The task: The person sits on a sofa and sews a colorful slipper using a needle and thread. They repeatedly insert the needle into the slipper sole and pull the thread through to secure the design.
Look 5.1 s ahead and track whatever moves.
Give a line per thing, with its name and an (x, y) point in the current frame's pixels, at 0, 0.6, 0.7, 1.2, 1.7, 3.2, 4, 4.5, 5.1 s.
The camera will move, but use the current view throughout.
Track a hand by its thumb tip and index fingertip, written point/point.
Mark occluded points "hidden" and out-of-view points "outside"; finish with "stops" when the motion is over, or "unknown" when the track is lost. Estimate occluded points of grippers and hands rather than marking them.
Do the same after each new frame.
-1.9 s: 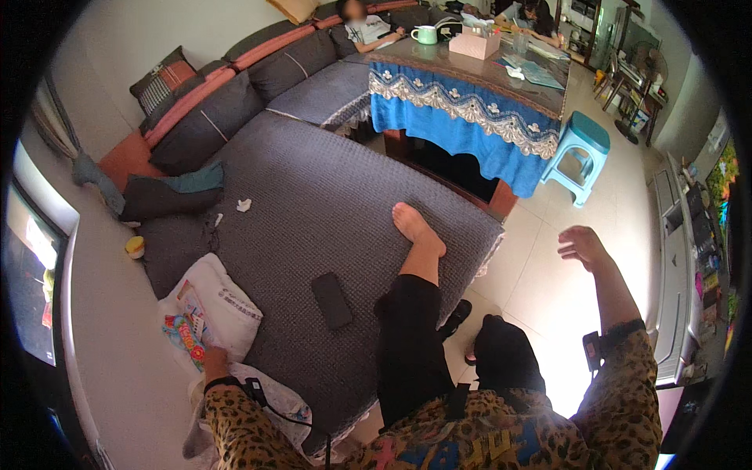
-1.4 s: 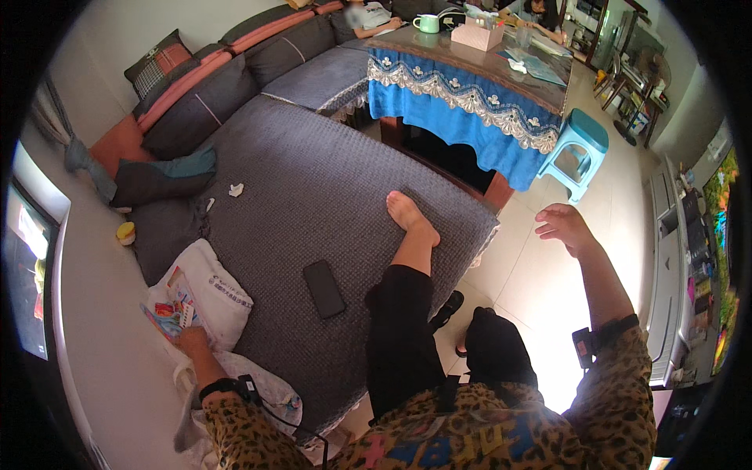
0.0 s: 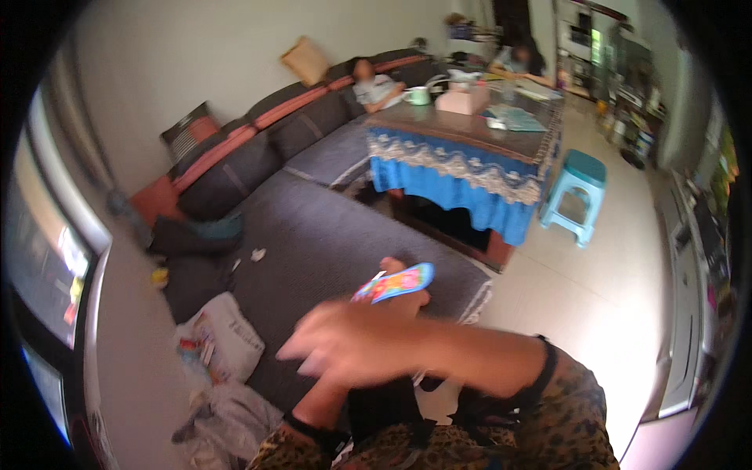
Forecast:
blue floral embroidered insole: (391, 286) (479, 299) (490, 290) (467, 294) (464, 299) (448, 312) (451, 317) (429, 303) (425, 302)
sewing needle with red thread: hidden hidden hidden (489, 273) (486, 283) (468, 317) (477, 318) (509, 299) (618, 285)
left hand: (391, 335)/(384, 312) (426, 333)/(437, 315) (426, 332)/(432, 312) (459, 298)/(467, 296) (459, 304)/(464, 301) (441, 288)/(443, 282) (448, 286)/(452, 285) (417, 271)/(423, 270) (411, 268)/(416, 270)
right hand: (324, 371)/(295, 351) (491, 326)/(484, 321) (496, 323)/(489, 313) (476, 329)/(471, 322) (470, 331)/(465, 324) (466, 323)/(469, 321) (478, 319)/(481, 319) (509, 307)/(509, 306) (637, 262)/(634, 259)

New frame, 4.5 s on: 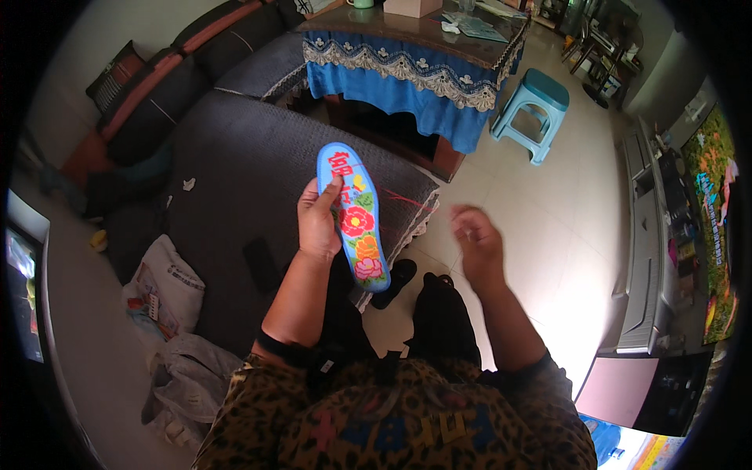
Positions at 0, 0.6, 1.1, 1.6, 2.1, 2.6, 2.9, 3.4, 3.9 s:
blue floral embroidered insole: (355, 217) (350, 216) (334, 208) (342, 210) (314, 204) (347, 215) (382, 234) (385, 236) (379, 241)
sewing needle with red thread: (454, 213) (587, 214) (617, 239) (611, 208) (629, 225) (620, 230) (519, 192) (415, 184) hidden
left hand: (338, 179)/(344, 177) (330, 175)/(336, 178) (308, 174)/(311, 174) (322, 178)/(326, 178) (283, 176)/(284, 173) (327, 178)/(330, 175) (376, 197)/(379, 196) (379, 215)/(386, 208) (372, 205)/(382, 203)
right hand: (454, 223)/(454, 222) (611, 193)/(609, 189) (636, 223)/(634, 227) (620, 182)/(619, 182) (646, 227)/(643, 221) (640, 217)/(639, 214) (527, 181)/(524, 181) (408, 190)/(406, 187) (405, 217)/(402, 214)

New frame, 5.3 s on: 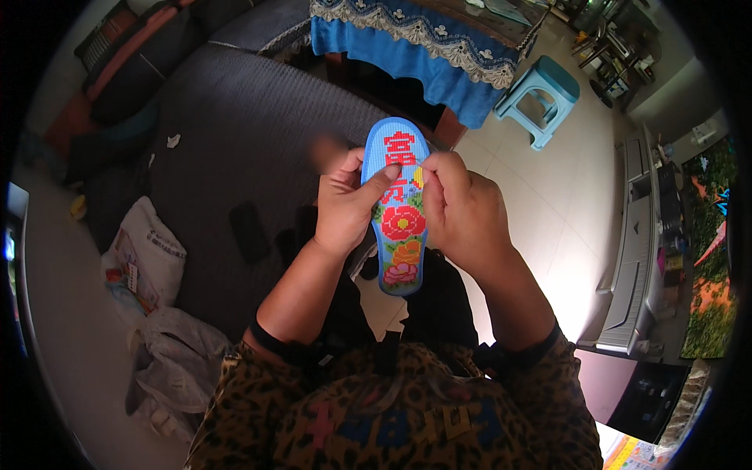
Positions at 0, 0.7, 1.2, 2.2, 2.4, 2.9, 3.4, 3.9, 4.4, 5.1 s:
blue floral embroidered insole: (401, 209) (401, 209) (401, 203) (407, 213) (394, 212) (381, 205) (395, 174) (368, 218) (361, 221) (361, 222)
sewing needle with red thread: (415, 166) (418, 165) (418, 167) (450, 158) (529, 172) (559, 286) (577, 257) (408, 157) (368, 173) (367, 178)
left hand: (395, 168)/(395, 157) (396, 170)/(395, 158) (399, 180)/(396, 161) (401, 182)/(409, 167) (385, 169)/(395, 155) (363, 153)/(372, 143) (362, 141)/(368, 125) (327, 145)/(409, 134) (307, 157)/(389, 135) (300, 160)/(389, 135)
right hand: (423, 181)/(434, 169) (425, 179)/(436, 170) (422, 181)/(436, 175) (479, 157)/(473, 153) (544, 169)/(544, 172) (566, 281)/(569, 288) (575, 256)/(573, 257) (424, 178)/(430, 164) (388, 201)/(392, 179) (386, 206)/(390, 183)

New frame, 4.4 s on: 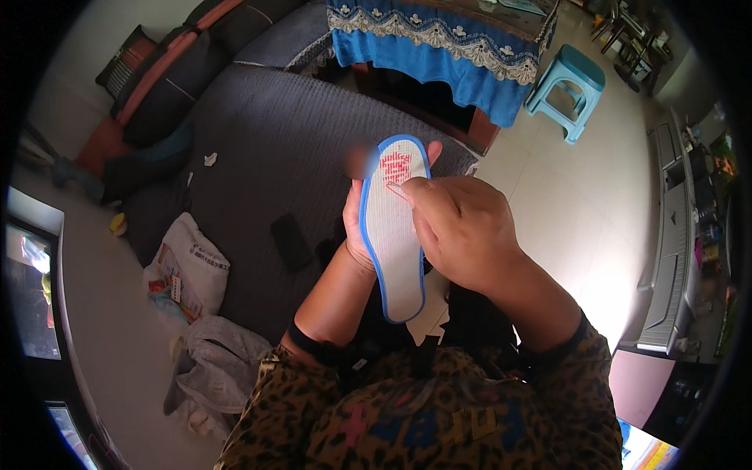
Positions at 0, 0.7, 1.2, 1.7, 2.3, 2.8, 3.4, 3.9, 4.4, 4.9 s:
blue floral embroidered insole: (394, 229) (393, 230) (404, 227) (440, 227) (440, 225) (441, 226) (437, 223) (432, 218) (389, 189) (367, 183)
sewing needle with red thread: (395, 184) (394, 189) (404, 187) hidden hidden hidden hidden (451, 173) (557, 172) (660, 278)
left hand: (338, 171)/(416, 144) (332, 175)/(415, 144) (361, 181)/(421, 145) (447, 201)/(428, 153) (453, 208)/(429, 155) (453, 212)/(430, 158) (448, 196)/(440, 182) (440, 188)/(437, 180) (384, 155)/(382, 154) (361, 152)/(355, 154)
right hand: (416, 210)/(417, 188) (415, 214)/(415, 193) (420, 210)/(424, 196) (471, 185)/(456, 170) (466, 191)/(452, 174) (464, 189)/(450, 173) (462, 179)/(452, 165) (462, 175)/(460, 165) (577, 162)/(569, 168) (672, 271)/(670, 284)

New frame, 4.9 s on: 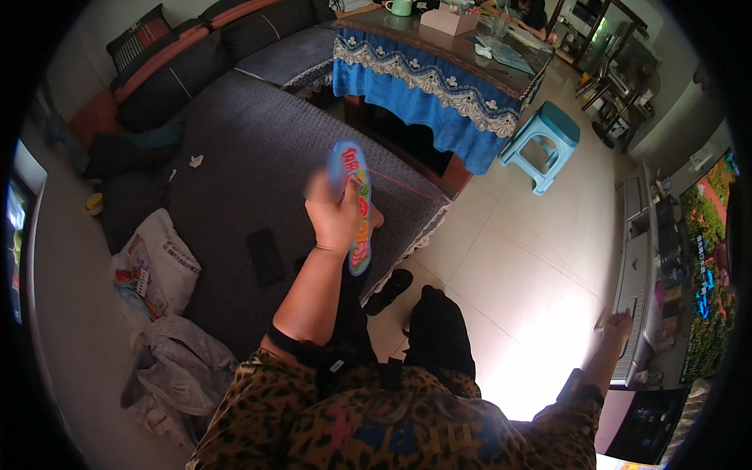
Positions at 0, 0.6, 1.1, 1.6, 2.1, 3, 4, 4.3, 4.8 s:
blue floral embroidered insole: (356, 208) (409, 240) (413, 242) (411, 241) (411, 241) (411, 241) (428, 239) (412, 235) (396, 224)
sewing needle with red thread: (616, 314) (558, 234) (435, 213) (436, 209) (435, 209) (432, 215) (449, 215) (502, 209) (565, 338)
left hand: (355, 180)/(350, 180) (415, 211)/(417, 201) (419, 219)/(419, 208) (419, 216)/(418, 207) (420, 218)/(419, 208) (422, 225)/(419, 220) (421, 226)/(426, 212) (408, 210)/(407, 193) (386, 187)/(385, 175)
right hand: (628, 307)/(626, 318) (566, 233)/(563, 229) (443, 228)/(448, 223) (445, 227)/(453, 224) (444, 227)/(454, 224) (431, 229)/(441, 224) (456, 212)/(445, 207) (518, 206)/(515, 209) (572, 328)/(571, 333)

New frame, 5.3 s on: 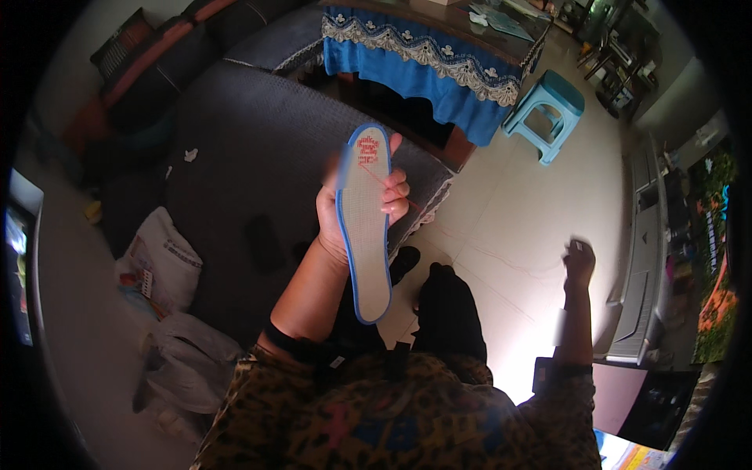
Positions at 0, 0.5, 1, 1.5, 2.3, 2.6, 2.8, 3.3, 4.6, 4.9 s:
blue floral embroidered insole: (365, 223) (371, 232) (371, 232) (383, 233) (412, 237) (414, 237) (413, 238) (412, 231) (353, 187) (350, 189)
sewing needle with red thread: (570, 247) (388, 183) (381, 186) (393, 188) hidden hidden hidden hidden (615, 218) (626, 296)
left hand: (344, 159)/(400, 142) (341, 169)/(402, 152) (337, 184)/(399, 157) (364, 185)/(409, 160) (424, 212)/(413, 187) (425, 213)/(413, 187) (425, 213)/(413, 188) (422, 208)/(413, 189) (348, 156)/(344, 156) (343, 154)/(338, 156)
right hand: (572, 247)/(570, 245) (404, 199)/(403, 184) (395, 211)/(401, 202) (404, 210)/(409, 198) (438, 200)/(422, 189) (440, 202)/(424, 189) (440, 202)/(424, 190) (434, 195)/(426, 183) (621, 217)/(618, 216) (644, 288)/(640, 291)

